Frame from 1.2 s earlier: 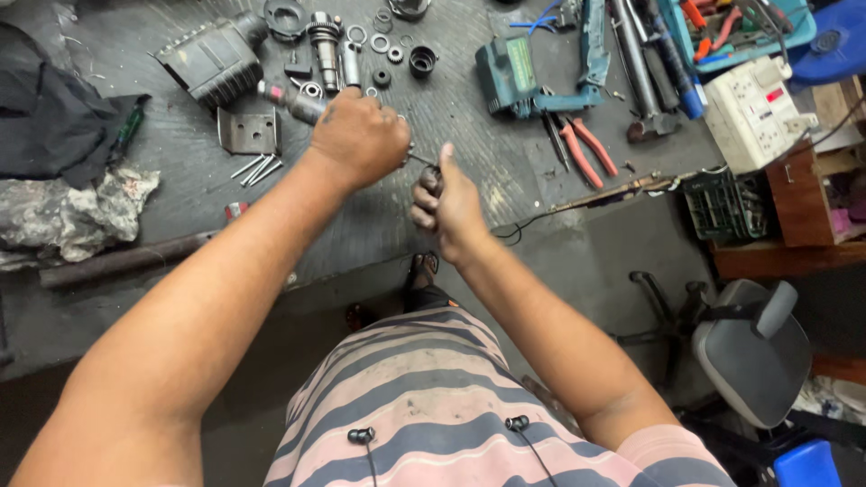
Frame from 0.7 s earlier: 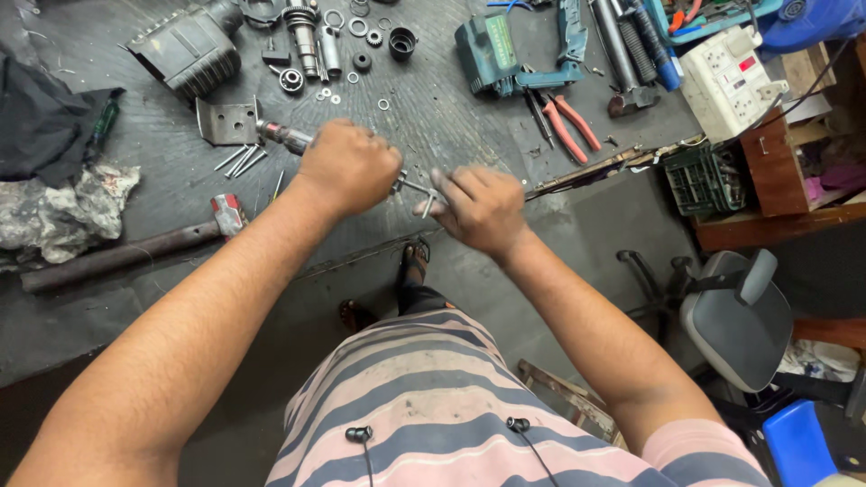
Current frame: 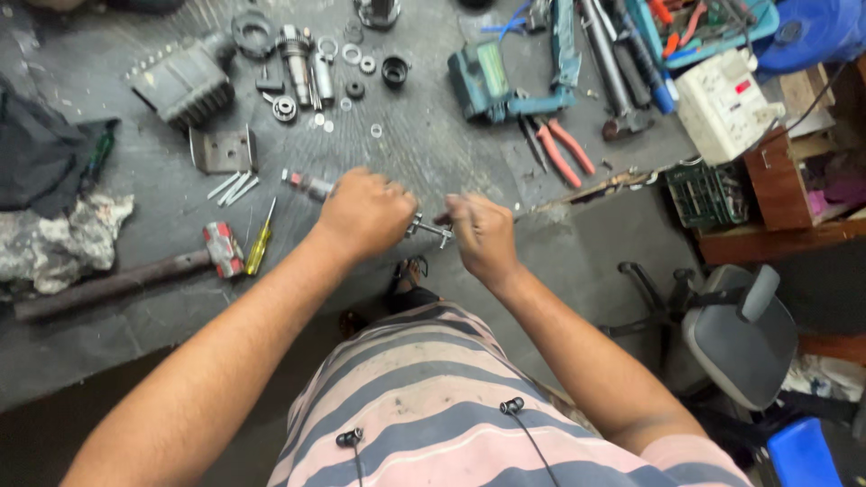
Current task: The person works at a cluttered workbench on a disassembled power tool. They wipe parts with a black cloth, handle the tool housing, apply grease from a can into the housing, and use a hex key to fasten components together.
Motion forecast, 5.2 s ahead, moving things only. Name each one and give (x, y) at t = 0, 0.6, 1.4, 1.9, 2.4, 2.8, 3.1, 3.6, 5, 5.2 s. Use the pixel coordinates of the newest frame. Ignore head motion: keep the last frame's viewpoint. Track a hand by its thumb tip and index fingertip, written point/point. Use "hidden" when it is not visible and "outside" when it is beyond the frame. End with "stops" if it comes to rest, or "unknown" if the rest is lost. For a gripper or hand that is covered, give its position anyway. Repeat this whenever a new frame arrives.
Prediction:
metal motor armature: (321, 189) (311, 183) (317, 195) (333, 209) (330, 212) (320, 208) (336, 204) stops
T-handle bearing puller: (426, 226) (418, 182) (424, 186) (436, 186) (439, 189) (425, 188) (443, 196) (444, 178) (441, 185) (440, 190)
left hand: (403, 207)/(397, 210) (390, 175)/(386, 180) (398, 186)/(396, 189) (411, 196)/(408, 198) (411, 199)/(407, 200) (396, 189)/(395, 192) (411, 192)/(409, 193) stops
right hand: (445, 203)/(441, 202) (459, 165)/(450, 183) (443, 169)/(448, 205) (447, 193)/(448, 167) (460, 193)/(468, 170) (457, 171)/(457, 163) (446, 173)/(460, 194) (461, 176)/(459, 158) (463, 179)/(458, 142) (455, 168)/(449, 153)

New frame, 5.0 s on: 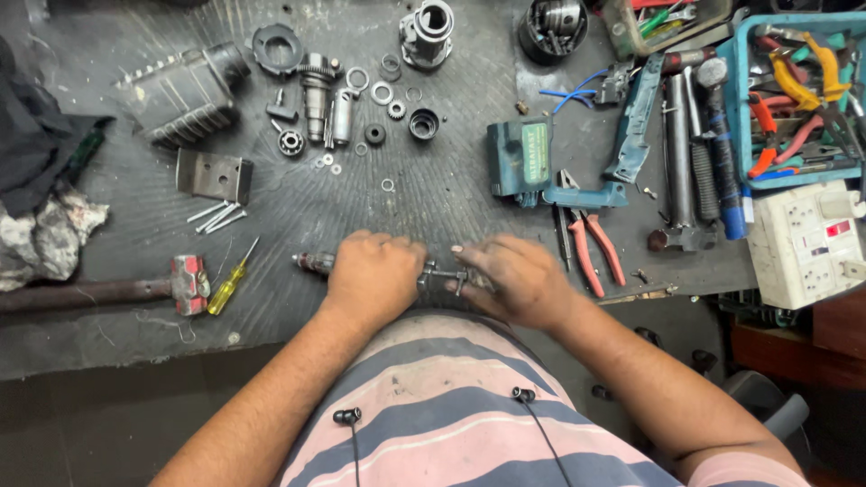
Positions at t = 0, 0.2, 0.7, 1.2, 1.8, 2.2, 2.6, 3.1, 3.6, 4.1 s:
metal motor armature: (323, 264) (324, 268) (327, 269) (320, 264) (316, 261) (321, 248) (393, 258) (372, 252) (381, 276) (383, 283)
T-handle bearing puller: (438, 273) (439, 271) (439, 271) (432, 269) (428, 271) (429, 269) (357, 197) (278, 192) (319, 262) (337, 276)
left hand: (409, 264)/(408, 264) (410, 262)/(410, 265) (409, 265)/(409, 267) (404, 260)/(404, 266) (405, 262)/(403, 266) (418, 264)/(418, 255) (397, 198)/(399, 208) (317, 187)/(302, 153) (323, 240)/(325, 222) (346, 254)/(345, 239)
right hand: (461, 280)/(466, 239) (459, 255)/(460, 231) (456, 251)/(462, 216) (465, 264)/(474, 210) (459, 283)/(471, 231) (483, 249)/(483, 225) (397, 295)/(402, 235) (377, 288)/(381, 236) (386, 304)/(376, 258) (366, 303)/(368, 265)

